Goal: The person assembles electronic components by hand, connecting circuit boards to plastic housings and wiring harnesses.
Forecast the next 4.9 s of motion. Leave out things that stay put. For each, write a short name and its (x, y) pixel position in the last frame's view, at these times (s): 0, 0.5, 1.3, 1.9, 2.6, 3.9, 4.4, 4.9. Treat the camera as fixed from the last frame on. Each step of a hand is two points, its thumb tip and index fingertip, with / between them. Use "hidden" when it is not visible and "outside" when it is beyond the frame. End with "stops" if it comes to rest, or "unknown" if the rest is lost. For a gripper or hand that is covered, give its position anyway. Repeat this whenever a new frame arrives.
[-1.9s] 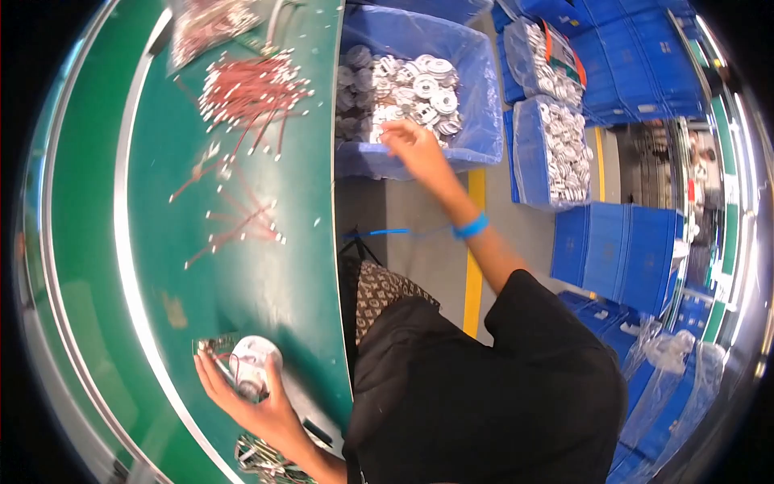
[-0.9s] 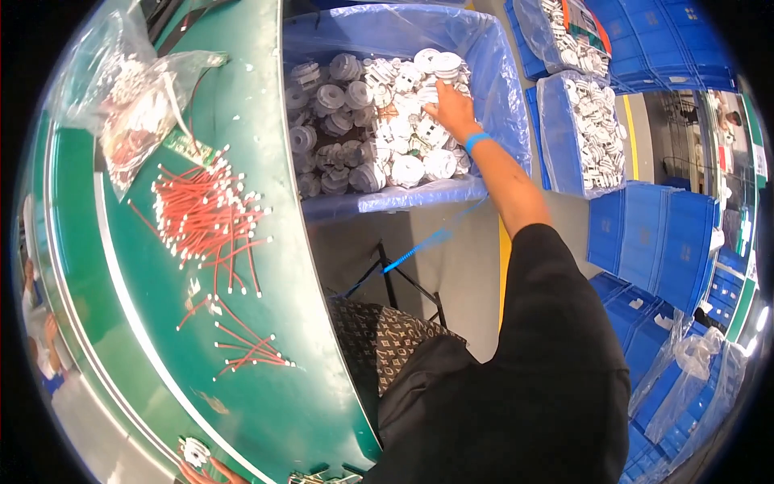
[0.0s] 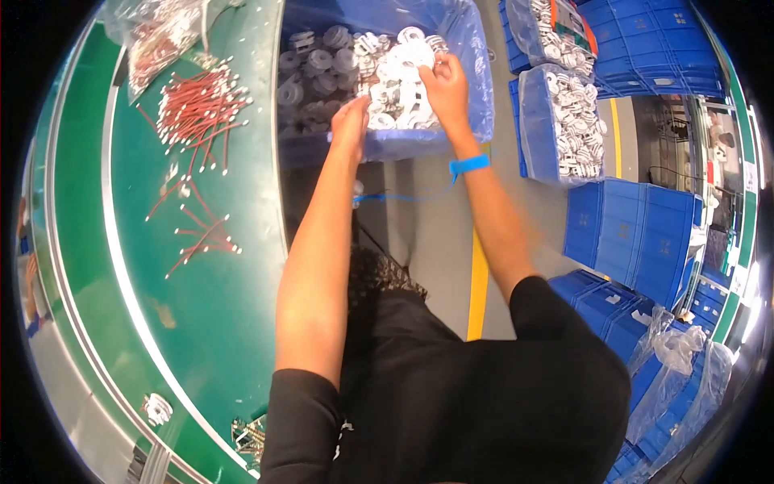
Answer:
white round plastic housing: (409, 65) (404, 123) (158, 333) (152, 337) stops
white round plastic housing: hidden (418, 164) (243, 333) (191, 362) hidden (301, 114) hidden hidden
white round plastic housing: hidden hidden (363, 190) (363, 190) hidden (353, 183) (342, 209) (210, 359)
left hand: (360, 89)/(356, 89) (400, 134)/(392, 129) (167, 320)/(137, 321) (240, 361)/(202, 371) (196, 300)/(149, 309) (290, 150)/(309, 119) (346, 248)/(317, 180) (231, 349)/(188, 355)
right hand: (416, 70)/(427, 62) (401, 156)/(416, 132) (273, 384)/(237, 334) (350, 208)/(348, 203) (329, 198)/(331, 196) (381, 187)/(336, 174) (364, 211)/(324, 196) (358, 115)/(350, 94)

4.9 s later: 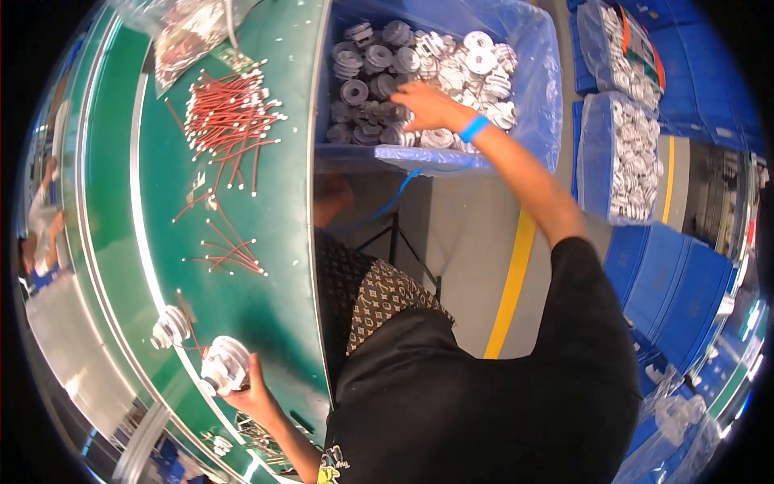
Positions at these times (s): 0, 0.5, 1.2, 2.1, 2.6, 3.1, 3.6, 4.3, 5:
white round plastic housing: (225, 363) (209, 356) (197, 349) stops
white round plastic housing: hidden hidden (448, 66) (207, 390) (192, 370) stops
left hand: (247, 354)/(205, 353) (243, 366)/(205, 377) (354, 344)/(300, 310) (212, 386)/(188, 376) (217, 378)/(176, 383) (224, 417)/(205, 418) (263, 430)/(241, 431) (255, 449)/(245, 441) (285, 388)/(285, 358)
right hand: (402, 125)/(396, 101) (407, 154)/(407, 126) (433, 103)/(440, 44) (255, 343)/(209, 325) (437, 129)/(454, 103) (423, 109)/(439, 91) (409, 147)/(416, 143) (404, 118)/(422, 112) (317, 369)/(292, 329)

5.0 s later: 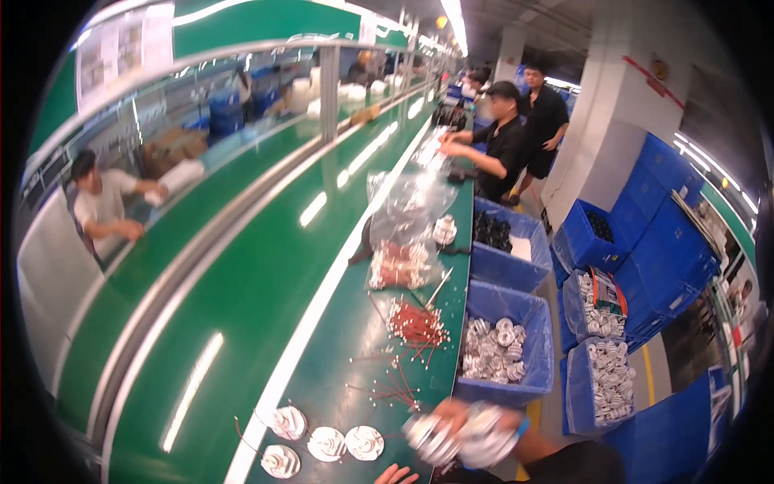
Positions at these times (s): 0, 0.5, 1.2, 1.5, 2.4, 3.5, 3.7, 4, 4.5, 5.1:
white round plastic housing: (281, 461) (281, 461) (281, 461) (281, 461) (281, 461) (281, 461) (281, 461) (281, 461) (281, 461) (262, 457)
white round plastic housing: (432, 438) outside (316, 465) stops
white round plastic housing: (486, 436) outside (396, 430) stops
left hand: outside/(396, 471) outside/(333, 483) outside/(297, 479) outside outside unknown
right hand: (461, 445)/(425, 441) outside/(388, 466) (416, 433)/(426, 398) (462, 445)/(459, 427) outside outside outside outside outside (250, 463)/(241, 448)

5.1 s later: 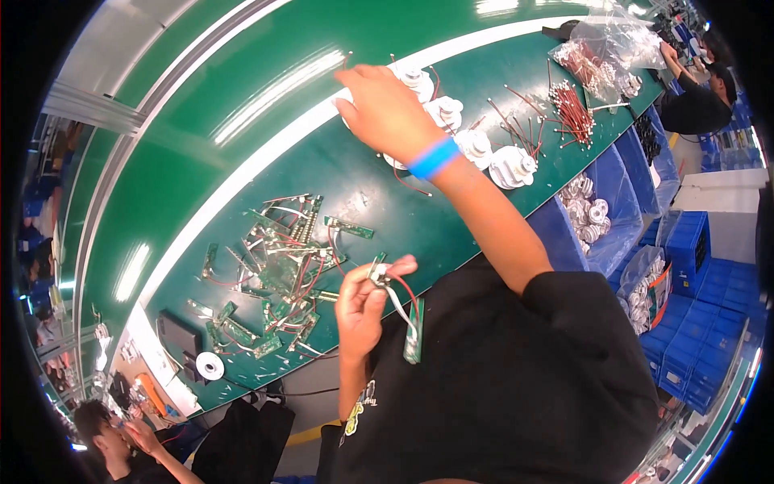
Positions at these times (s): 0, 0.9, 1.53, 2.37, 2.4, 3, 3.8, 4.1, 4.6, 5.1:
white round plastic housing: (352, 106) (407, 207) stops
green wired circuit board set: (393, 294) (335, 256) (339, 240) (346, 250) (345, 248) (345, 264) (369, 266) stops
left hand: (383, 291)/(381, 263) (308, 248)/(327, 224) (328, 239)/(326, 219) (325, 244)/(318, 225) (322, 242)/(317, 224) (322, 241)/(322, 220) (351, 260)/(346, 231) (353, 258)/(349, 232) (362, 265)/(355, 238) (370, 250)/(349, 232)
right hand: (338, 99)/(340, 83) (361, 199)/(350, 189) (358, 224)/(355, 208) (350, 230)/(344, 209) (347, 226)/(342, 205) (451, 218)/(446, 207) (392, 258)/(384, 240) (387, 256)/(386, 240) (398, 254)/(399, 239) (403, 261)/(392, 240)

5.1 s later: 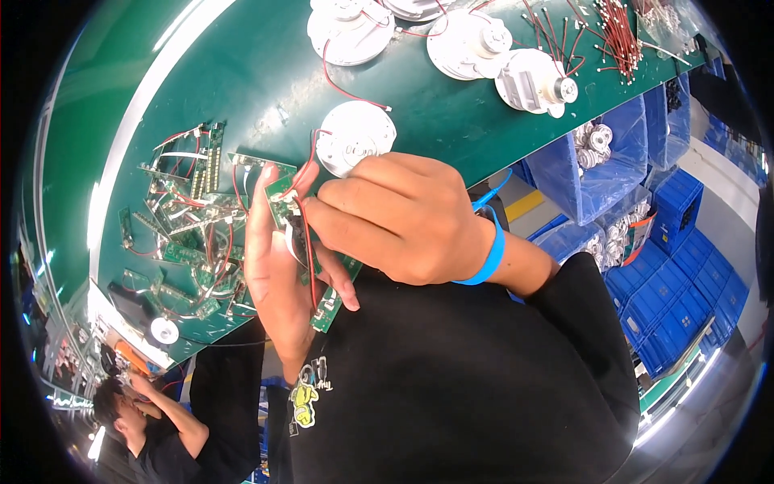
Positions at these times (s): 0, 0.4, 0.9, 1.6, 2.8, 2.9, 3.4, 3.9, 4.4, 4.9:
white round plastic housing: (356, 138) (356, 138) (356, 138) (356, 138) (356, 138) (356, 138) (356, 138) (355, 153) (73, 145) (60, 171)
white round plastic housing: (351, 29) (351, 29) (351, 29) (351, 29) (351, 29) (351, 29) (351, 29) (351, 29) (378, 89) (372, 110)
green wired circuit board set: (300, 240) (305, 240) (300, 231) (309, 228) (281, 222) (298, 230) (319, 215) (330, 140) (157, 171) (66, 212)
left hand: (288, 221)/(265, 173) (292, 233)/(272, 175) (288, 224)/(267, 167) (287, 228)/(270, 168) (257, 213)/(243, 171) (264, 201)/(252, 154) (297, 204)/(286, 147) (377, 176)/(319, 78) (104, 122)/(61, 117) (242, 177)/(227, 133)
right hand: (344, 230)/(322, 205) (344, 232)/(325, 204) (343, 230)/(320, 193) (359, 218)/(317, 189) (313, 219)/(293, 172) (324, 202)/(313, 178) (333, 179)/(328, 173) (450, 85)/(420, 73) (373, 117)/(359, 73) (346, 116)/(334, 92)

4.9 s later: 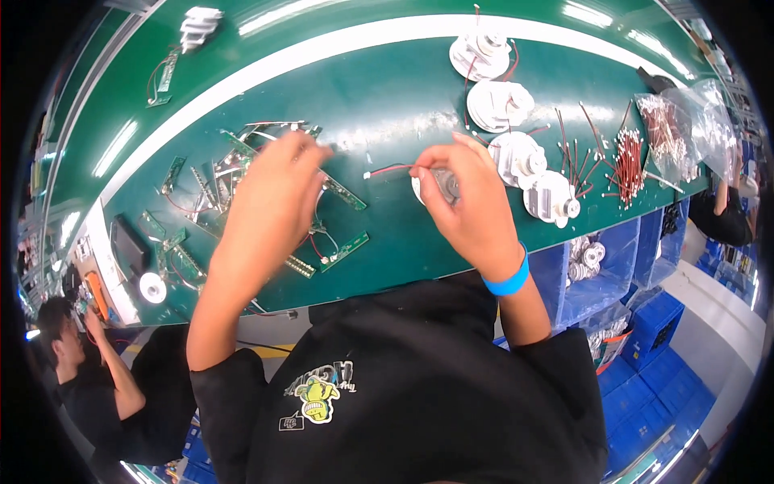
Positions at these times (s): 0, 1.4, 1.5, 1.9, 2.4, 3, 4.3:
white round plastic housing: (438, 184) hidden hidden (418, 167) stops
green wired circuit board set: hidden (343, 197) (345, 208) (367, 227) (373, 228) (365, 218) (392, 227)
left hand: (318, 190)/(326, 150) (320, 186)/(320, 150) (313, 168)/(337, 148) (336, 187)/(360, 161) (352, 198)/(355, 168) (332, 193)/(327, 159) (377, 208)/(382, 173)
right hand: (421, 181)/(422, 161) (395, 194)/(397, 179) (390, 197)/(392, 184) (386, 204)/(385, 191) (392, 215)/(392, 203) (442, 231)/(457, 208) (447, 216)/(447, 195)

